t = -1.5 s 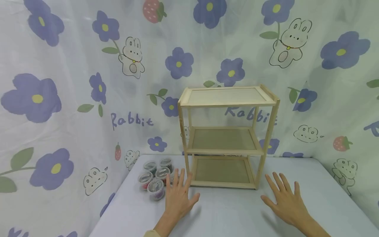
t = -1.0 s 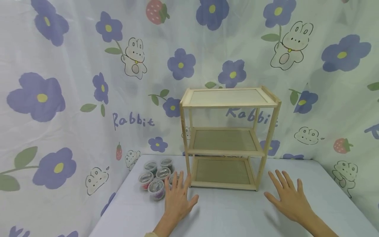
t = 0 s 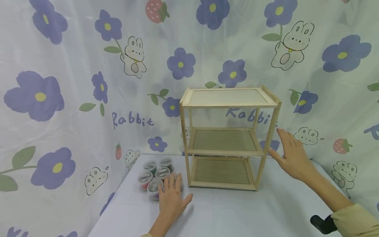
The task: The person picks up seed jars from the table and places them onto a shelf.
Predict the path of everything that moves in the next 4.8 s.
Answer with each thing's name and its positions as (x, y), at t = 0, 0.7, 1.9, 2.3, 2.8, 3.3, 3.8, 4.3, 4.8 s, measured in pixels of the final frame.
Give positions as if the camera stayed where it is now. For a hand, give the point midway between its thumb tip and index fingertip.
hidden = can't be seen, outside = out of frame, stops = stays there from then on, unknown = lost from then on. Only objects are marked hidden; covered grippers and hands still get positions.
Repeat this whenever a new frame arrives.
clear seed jar with purple label: (155, 189) hidden (156, 188) (156, 188) (156, 188) (156, 188) (156, 189) (153, 188) (154, 177)
left hand: (179, 185) (161, 185) (149, 190) (148, 189) (148, 190) (148, 190) (147, 189) (146, 186) (149, 176)
right hand: (269, 139) (282, 90) (267, 93) (262, 95) (261, 97) (259, 101) stops

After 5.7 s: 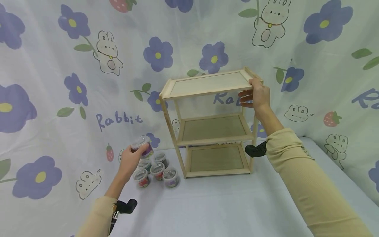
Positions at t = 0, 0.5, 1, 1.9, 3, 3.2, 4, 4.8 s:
clear seed jar with purple label: (142, 147) (137, 130) (135, 108) (179, 72) (227, 72) (231, 72) (240, 71) (240, 71)
left hand: (136, 146) (132, 129) (128, 105) (178, 68) (226, 70) (230, 70) (242, 71) (200, 53)

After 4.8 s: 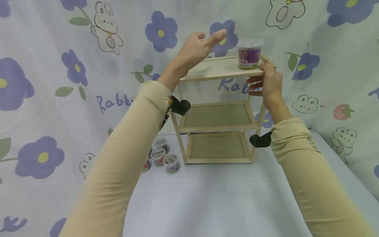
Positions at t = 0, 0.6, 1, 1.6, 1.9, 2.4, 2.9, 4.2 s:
left hand: (207, 31) (161, 60) (137, 88) (146, 139) (148, 151) (154, 161) (159, 162) (165, 162)

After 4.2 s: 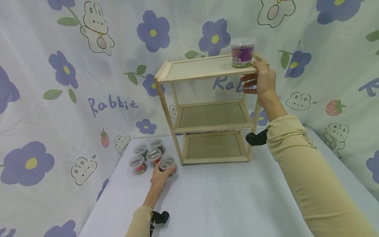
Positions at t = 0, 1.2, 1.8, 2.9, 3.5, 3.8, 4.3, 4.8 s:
clear seed jar with purple label: (168, 166) (166, 171) (161, 162) (151, 141) (145, 126) (142, 115) (134, 85) (141, 57)
left hand: (161, 164) (161, 167) (157, 162) (146, 137) (143, 119) (140, 112) (128, 77) (137, 49)

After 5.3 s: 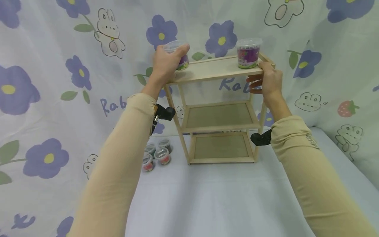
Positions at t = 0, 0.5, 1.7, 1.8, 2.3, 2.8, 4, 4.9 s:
clear seed jar with purple label: (177, 56) (183, 63) stops
left hand: (178, 48) (184, 54) (180, 52) (176, 49) (162, 41) (140, 57) (130, 151) unknown

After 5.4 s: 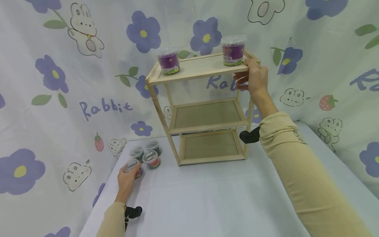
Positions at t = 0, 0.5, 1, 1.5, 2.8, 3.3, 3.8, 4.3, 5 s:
clear seed jar with red label: (133, 169) (132, 170) (131, 169) (138, 163) (200, 113) (220, 102) (226, 104) stops
left hand: (124, 165) (124, 166) (122, 165) (134, 158) (197, 108) (216, 95) (222, 98) (226, 101) (226, 101)

